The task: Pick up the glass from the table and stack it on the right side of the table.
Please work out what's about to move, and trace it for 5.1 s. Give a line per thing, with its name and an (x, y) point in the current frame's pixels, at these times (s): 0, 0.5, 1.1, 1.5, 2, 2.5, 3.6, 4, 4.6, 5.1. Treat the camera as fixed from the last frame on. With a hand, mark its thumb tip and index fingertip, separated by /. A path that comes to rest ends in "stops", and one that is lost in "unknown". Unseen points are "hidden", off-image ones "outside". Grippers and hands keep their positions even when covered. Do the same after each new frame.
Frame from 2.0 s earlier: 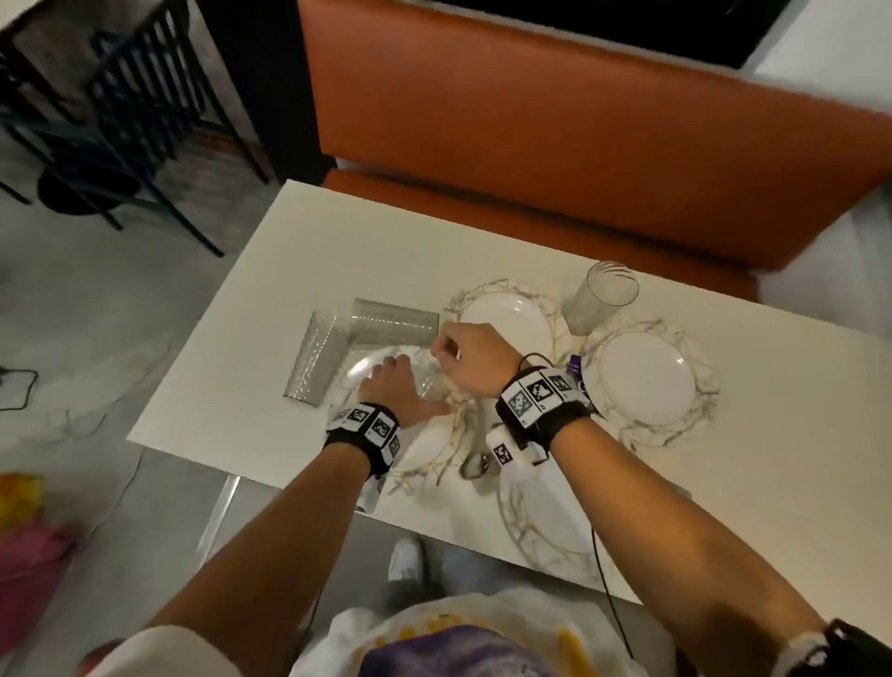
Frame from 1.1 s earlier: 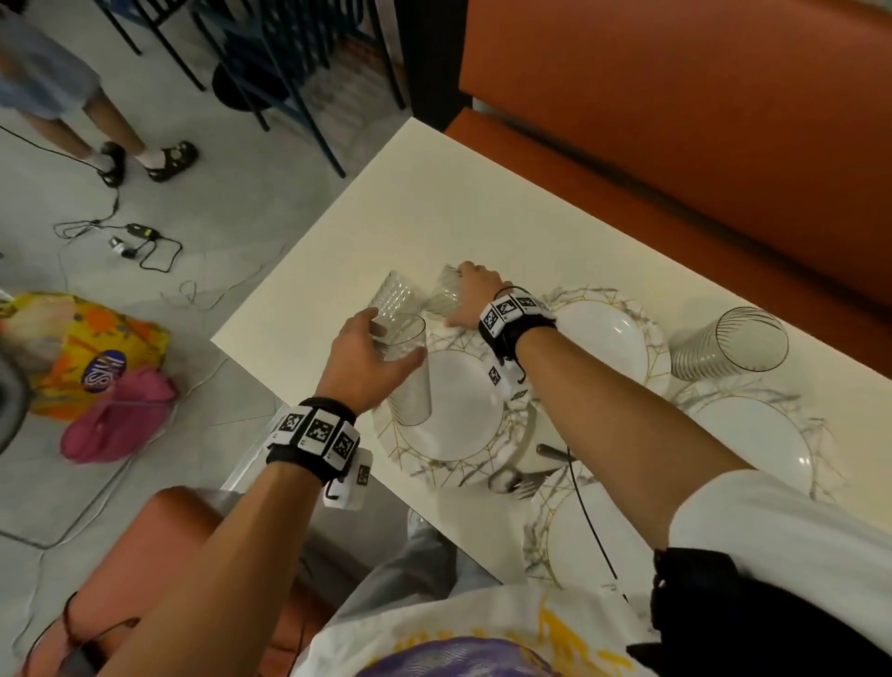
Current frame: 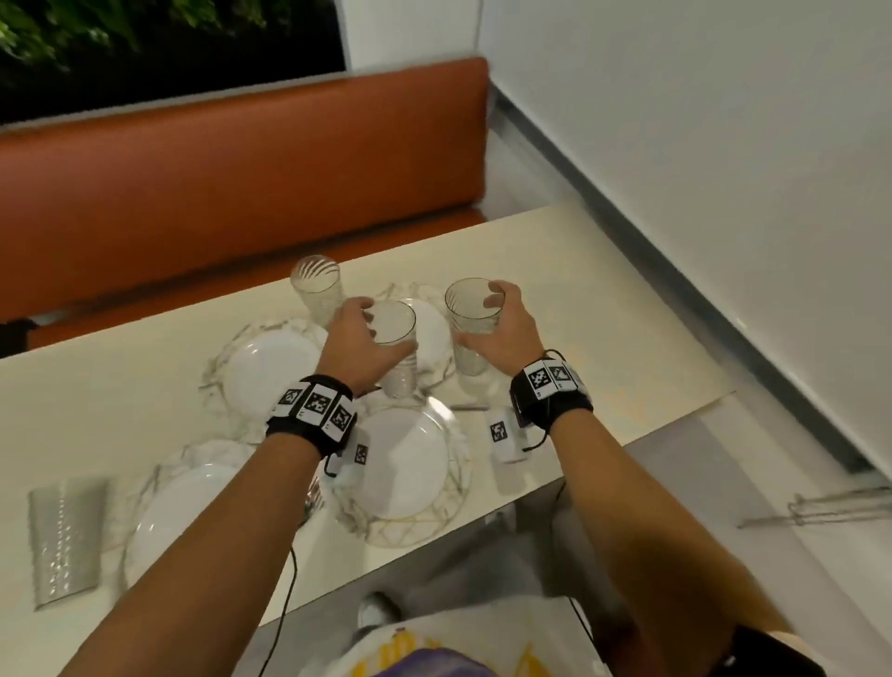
ribbed clear glass: (396, 346) (516, 281) (542, 229) stops
ribbed clear glass: (472, 322) (580, 268) (586, 213) stops
ribbed clear glass: (67, 540) (67, 540) (67, 540) (67, 540) (67, 540) (67, 540) (55, 507) (65, 487) (293, 315) (511, 272)
ribbed clear glass: (319, 289) (319, 289) (319, 289) (319, 289) (319, 289) (319, 289) (191, 348) (185, 384) (367, 301) (569, 274)
left hand: (415, 343)/(371, 302) (546, 277)/(507, 249) (569, 229)/(536, 202) (577, 232)/(532, 196) (486, 257)/(477, 247) (296, 336)/(301, 328) (99, 477)/(6, 496) (94, 475)/(19, 493) (310, 316)/(260, 286) (530, 283)/(497, 246)
right hand: (456, 337)/(492, 290) (568, 280)/(600, 248) (573, 220)/(604, 200) (570, 229)/(603, 204) (567, 258)/(576, 232) (369, 307)/(356, 294) (178, 362)/(154, 323) (165, 394)/(149, 353) (351, 304)/(363, 261) (562, 273)/(588, 236)

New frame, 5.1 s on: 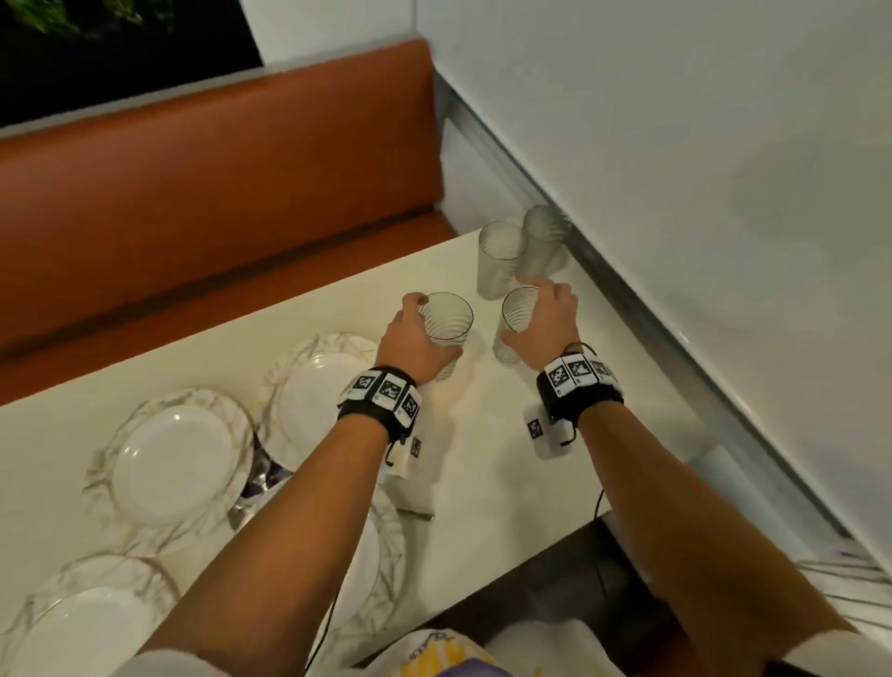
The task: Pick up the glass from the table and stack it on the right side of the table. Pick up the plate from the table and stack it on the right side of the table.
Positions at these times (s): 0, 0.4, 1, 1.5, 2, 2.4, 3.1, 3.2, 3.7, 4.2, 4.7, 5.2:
ribbed clear glass: (446, 329) (509, 303) (521, 290) (519, 284) (522, 291) stops
ribbed clear glass: (519, 322) (557, 297) (565, 280) stops
white marbled plate: (326, 401) (326, 401) (326, 401) (326, 401) (326, 401) (326, 401) (326, 401) (331, 401) (343, 366) (265, 395) (190, 499) (162, 506)
left hand: (463, 351)/(424, 302) (527, 328)/(488, 286) (543, 311)/(494, 284) (541, 302)/(497, 282) (520, 318)/(483, 290) (392, 364)/(394, 357) (226, 468)/(229, 459) (228, 458)/(230, 450) (246, 419)/(246, 410) (172, 433)/(196, 448) (67, 532)/(92, 515) (33, 544)/(64, 532)
right hand: (503, 333)/(535, 283) (548, 308)/(569, 264) (555, 294)/(599, 251) (556, 276)/(587, 254) (569, 284)/(604, 244) (472, 328)/(466, 314) (385, 413)/(410, 381) (381, 407)/(413, 377) (401, 335)/(395, 330) (321, 344)/(310, 337) (330, 464)/(323, 457) (367, 503)/(381, 479)

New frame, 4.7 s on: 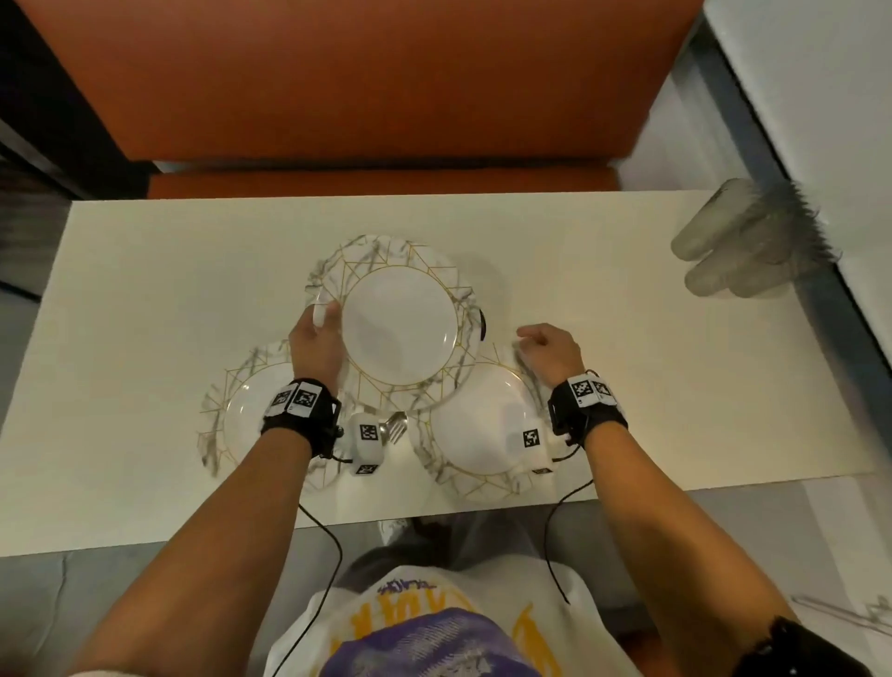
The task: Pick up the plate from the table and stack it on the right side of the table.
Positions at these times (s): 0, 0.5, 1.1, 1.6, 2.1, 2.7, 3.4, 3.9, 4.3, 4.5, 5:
white marbled plate: (399, 324) (378, 320) (376, 289) (392, 310) (384, 303) (309, 275) (303, 264) (342, 256) (352, 264) (361, 266) (372, 278)
white marbled plate: (484, 419) (482, 418) (522, 335) (436, 312) (385, 298) (307, 268) (304, 257) (344, 249) (355, 258) (363, 260) (374, 271)
white marbled plate: (365, 296) (365, 296) (365, 296) (365, 296) (365, 296) (365, 296) (412, 256) (483, 209) (486, 198) (461, 218) (380, 265)
left hand: (337, 301)/(342, 300) (313, 300)/(326, 303) (316, 262)/(320, 267) (349, 287)/(343, 293) (319, 301)/(291, 271) (235, 273)/(212, 259) (240, 260)/(233, 255) (283, 247)/(277, 238) (293, 256)/(287, 248) (301, 260)/(298, 248) (289, 271)/(283, 269)
right hand: (526, 340)/(516, 333) (534, 388)/(545, 375) (586, 301)/(587, 295) (514, 301)/(516, 282) (464, 294)/(476, 274) (445, 264)/(445, 254) (461, 231)/(456, 228) (548, 182)/(549, 169) (559, 182)/(556, 165) (533, 198)/(531, 184) (450, 239)/(450, 223)

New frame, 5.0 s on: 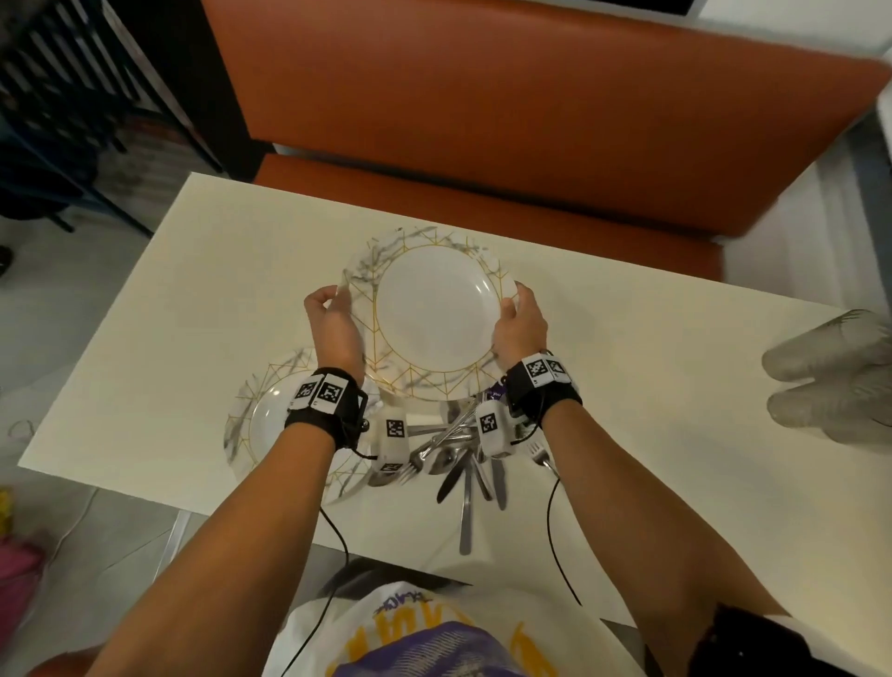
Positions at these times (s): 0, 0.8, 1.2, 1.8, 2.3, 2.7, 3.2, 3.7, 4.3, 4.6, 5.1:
white marbled plate: (425, 315) (254, 313) (232, 310) (269, 310) (320, 345) (342, 362) (474, 389) (667, 455) (770, 500) (803, 508) (804, 510)
white marbled plate: (428, 313) (258, 311) (236, 307) (273, 307) (324, 343) (344, 360) (475, 387) (665, 454) (766, 499) (799, 507) (806, 511)
white marbled plate: (436, 307) (261, 308) (239, 304) (275, 305) (322, 342) (343, 360) (475, 386) (668, 454) (769, 499) (802, 506) (806, 510)
white marbled plate: (304, 426) (304, 426) (303, 422) (426, 346) (355, 343) (340, 359) (475, 386) (670, 454) (770, 499) (803, 506) (808, 510)
left hand: (346, 295)/(342, 292) (204, 306)/(165, 281) (183, 300)/(145, 273) (227, 293)/(194, 253) (251, 312)/(246, 285) (282, 318)/(277, 294) (430, 353)/(412, 319) (628, 415)/(601, 381) (729, 460)/(703, 429) (745, 458)/(724, 449) (698, 432)/(698, 434)
right hand: (513, 300)/(518, 281) (375, 344)/(378, 336) (367, 380)/(371, 389) (513, 327)/(514, 318) (436, 343)/(447, 339) (431, 360)/(448, 345) (531, 401)/(566, 389) (721, 481)/(748, 479) (829, 541)/(850, 541) (860, 549)/(888, 550) (844, 533)/(873, 518)

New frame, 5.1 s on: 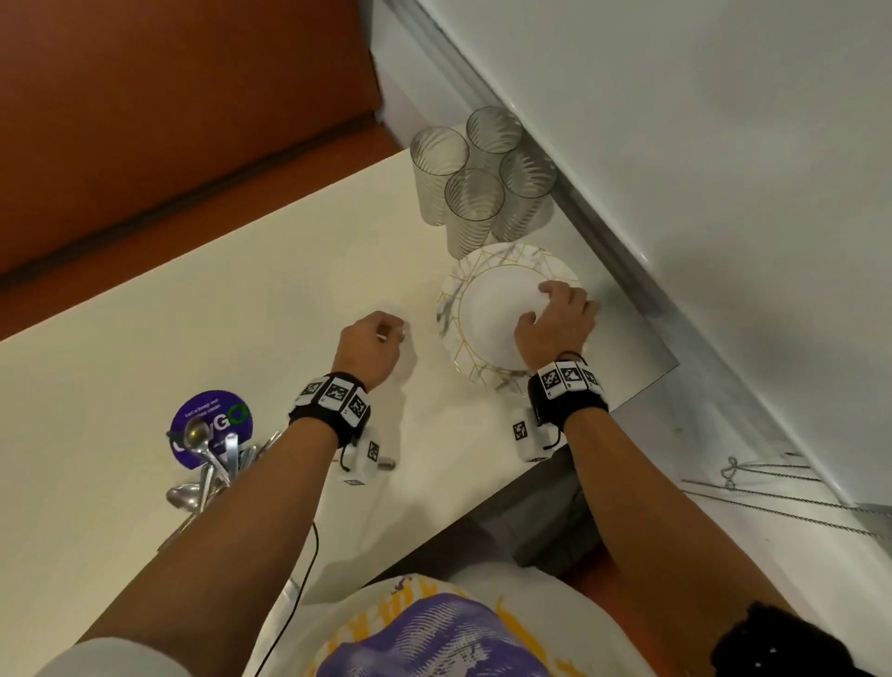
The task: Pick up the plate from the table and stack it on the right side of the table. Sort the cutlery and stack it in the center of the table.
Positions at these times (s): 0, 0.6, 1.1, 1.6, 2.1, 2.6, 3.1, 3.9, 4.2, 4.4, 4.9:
steel table knife: hidden (301, 480) (301, 480) (301, 480) (287, 465) (278, 445) (281, 446) (295, 429) (270, 395) (254, 391) (218, 406)
steel fork: hidden (312, 423) (312, 423) (298, 436) (286, 447) (257, 468) (226, 490) (86, 603) outside stops
steel spoon: (191, 494) (191, 494) (168, 529) (145, 564) (122, 599) (122, 599) (105, 617) (70, 654) stops
left hand: (395, 330)/(401, 329) (195, 470)/(200, 458) (181, 533)/(171, 532) (204, 537)/(176, 533) (208, 522)/(184, 526) (203, 522)/(178, 523) (204, 522)/(182, 524) (231, 482)/(231, 458) (205, 462)/(223, 458) (184, 471)/(200, 467) (164, 473)/(195, 471)
right hand: (532, 320)/(543, 291) (296, 437)/(281, 443) (235, 496)/(227, 496) (260, 491)/(266, 478) (222, 508)/(248, 491) (251, 492)/(262, 488) (269, 485)/(281, 479) (273, 448)/(271, 451) (228, 406)/(216, 395) (233, 387)/(227, 375) (159, 395)/(170, 389)

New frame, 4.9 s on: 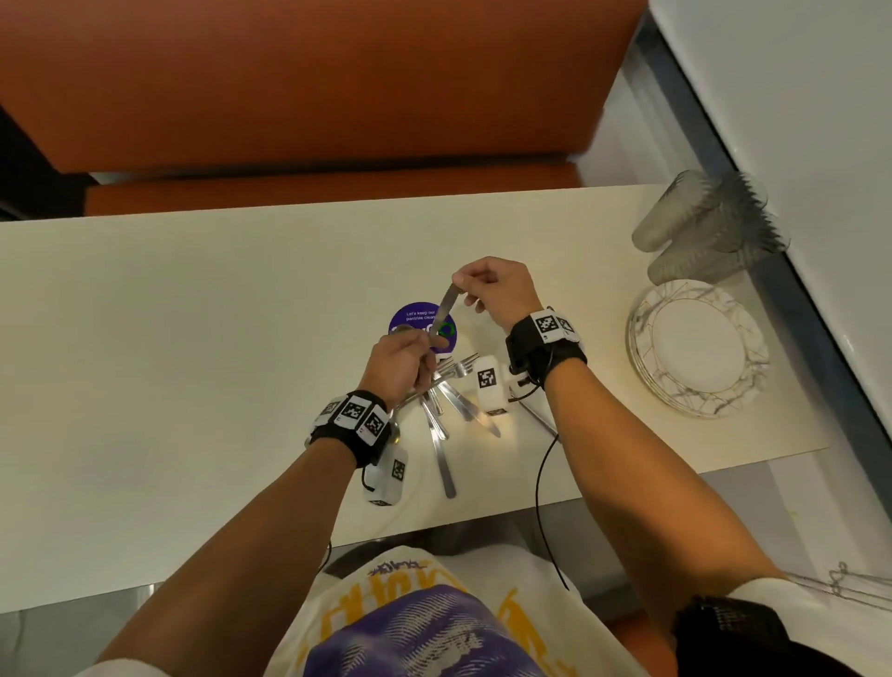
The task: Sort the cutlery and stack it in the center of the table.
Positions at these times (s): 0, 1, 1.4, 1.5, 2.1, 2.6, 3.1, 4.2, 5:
steel table knife: (440, 315) (414, 347) (419, 334) (426, 328) (470, 290) (475, 305) (452, 305) (386, 330) (422, 293)
steel table knife: hidden hidden (472, 380) (474, 377) (497, 324) (477, 305) (455, 301) (387, 327) (423, 291)
steel table knife: (460, 401) (460, 401) (460, 401) (460, 401) (460, 401) (460, 401) (460, 401) (438, 370) (481, 293)
left hand: (421, 340)/(440, 349) (402, 367)/(416, 378) (405, 356)/(424, 364) (411, 350)/(428, 359) (456, 316)/(473, 324) (458, 323)/(478, 331) (431, 337)/(446, 354) (375, 366)/(389, 375) (410, 326)/(428, 335)
right hand: (458, 277)/(460, 277) (469, 405)/(473, 412) (500, 387)/(497, 384) (511, 382)/(508, 371) (512, 294)/(512, 304) (485, 290)/(484, 286) (462, 287)/(463, 290) (465, 384)/(464, 382) (497, 319)/(496, 318)

